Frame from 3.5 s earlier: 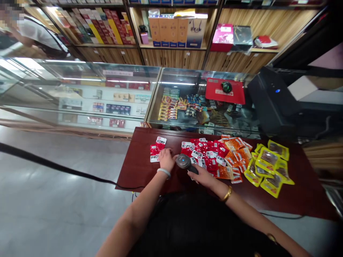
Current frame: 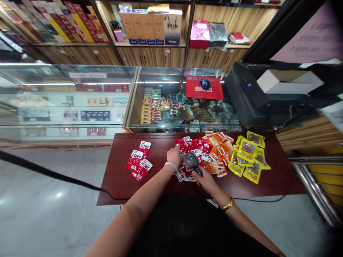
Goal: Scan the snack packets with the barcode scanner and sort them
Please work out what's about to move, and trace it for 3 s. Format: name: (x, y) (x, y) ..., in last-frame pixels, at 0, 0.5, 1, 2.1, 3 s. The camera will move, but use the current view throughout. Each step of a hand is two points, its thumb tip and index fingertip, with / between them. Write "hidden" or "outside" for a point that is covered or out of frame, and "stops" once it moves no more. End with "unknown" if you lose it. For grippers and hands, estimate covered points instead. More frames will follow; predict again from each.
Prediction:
handheld barcode scanner: (191, 162) (174, 162) hidden (182, 163) hidden
red and white snack packet: (180, 147) (161, 167) (133, 166) (136, 174) (136, 174)
red and white snack packet: hidden hidden hidden (170, 166) (136, 158)
left hand: (183, 154)/(179, 151) (166, 167)/(164, 166) (142, 164)/(134, 161) (167, 169)/(165, 166) (141, 162)/(135, 159)
right hand: (192, 171)/(192, 169) (177, 171)/(176, 165) unknown

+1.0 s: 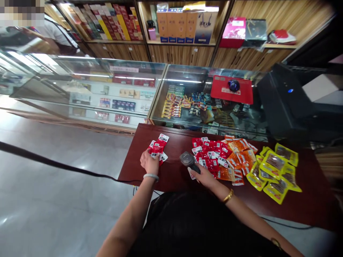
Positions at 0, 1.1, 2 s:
red and white snack packet: (156, 152) (158, 159) (158, 159)
red and white snack packet: hidden (184, 162) (155, 147)
left hand: (159, 154)/(152, 150) (181, 163)/(179, 160) (158, 152)/(153, 148)

